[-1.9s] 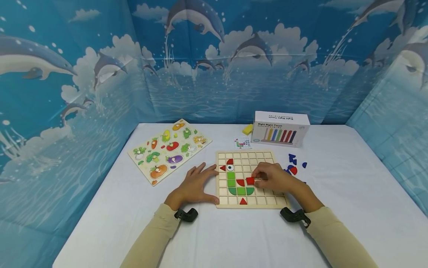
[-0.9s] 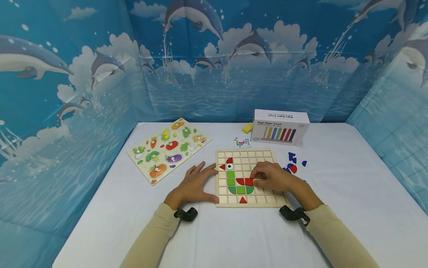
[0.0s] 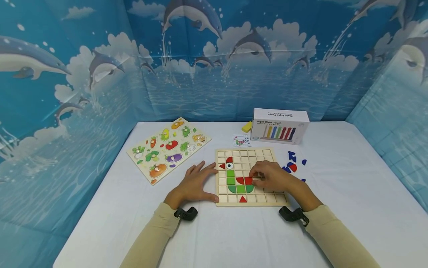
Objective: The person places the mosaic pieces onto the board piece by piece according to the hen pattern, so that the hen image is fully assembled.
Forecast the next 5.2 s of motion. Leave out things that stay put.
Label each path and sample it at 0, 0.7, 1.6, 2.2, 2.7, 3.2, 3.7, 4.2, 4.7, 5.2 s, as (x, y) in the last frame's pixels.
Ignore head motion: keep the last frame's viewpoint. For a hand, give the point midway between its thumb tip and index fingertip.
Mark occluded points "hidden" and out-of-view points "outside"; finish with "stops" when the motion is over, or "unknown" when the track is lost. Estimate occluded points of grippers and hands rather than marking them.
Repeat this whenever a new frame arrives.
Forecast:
red quarter-circle mosaic piece: (294, 167) (294, 167) (295, 170) (294, 171) (292, 171) (274, 173) (259, 179) stops
right hand: (257, 180) (287, 168) (302, 172) (300, 173) (298, 173) (280, 176) (265, 181) stops

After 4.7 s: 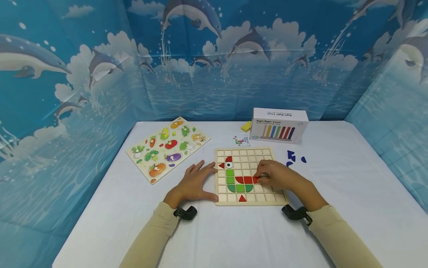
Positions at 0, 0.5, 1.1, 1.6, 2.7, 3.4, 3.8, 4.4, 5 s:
right hand: (262, 181) (262, 181) (263, 181) (263, 181) (264, 180) (300, 179) (308, 183) (310, 180) (308, 178)

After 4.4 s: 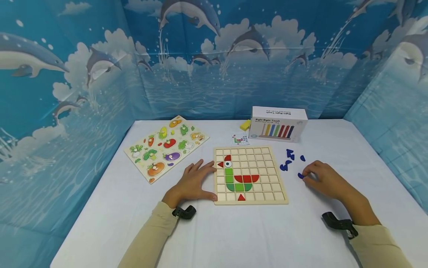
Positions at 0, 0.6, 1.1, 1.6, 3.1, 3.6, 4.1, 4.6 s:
blue semicircle mosaic piece: (301, 176) (299, 177) (299, 178) (299, 177) (268, 171) (255, 170) stops
right hand: (308, 179) (306, 177) (306, 179) (306, 179) (275, 173) (262, 171) stops

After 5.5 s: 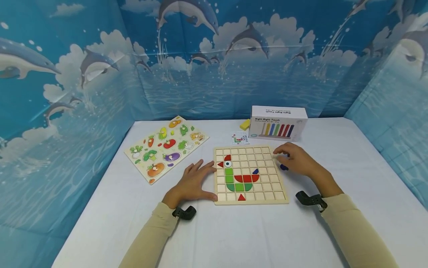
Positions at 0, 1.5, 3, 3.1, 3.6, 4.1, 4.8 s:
blue semicircle mosaic piece: hidden (302, 157) (301, 157) (299, 158) (290, 159) (274, 161) (262, 163)
right hand: (282, 156) (310, 158) (308, 158) (307, 159) (298, 161) (281, 164) (268, 164)

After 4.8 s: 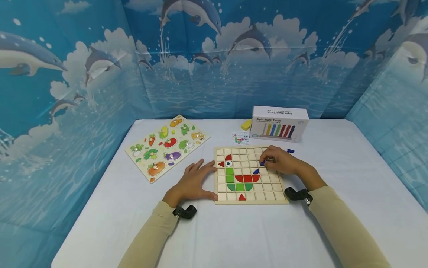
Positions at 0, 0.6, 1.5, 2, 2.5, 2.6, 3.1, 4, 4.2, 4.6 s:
right hand: (269, 164) (270, 164) (269, 165) (269, 165) (268, 165) (268, 164) (273, 157) (297, 151) (299, 152) (301, 153)

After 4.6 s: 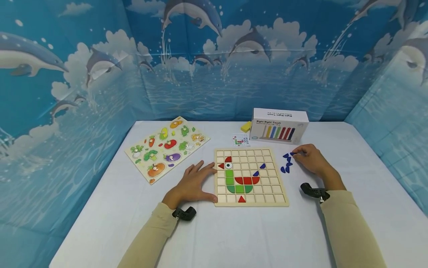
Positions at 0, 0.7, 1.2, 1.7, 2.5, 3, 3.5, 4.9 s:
blue semicircle mosaic piece: (294, 153) (293, 154) (293, 155) (293, 154) (292, 158) (287, 159) (266, 170) (264, 173)
right hand: (301, 155) (300, 155) (302, 156) (302, 157) (301, 159) (294, 161) (273, 172) (271, 173)

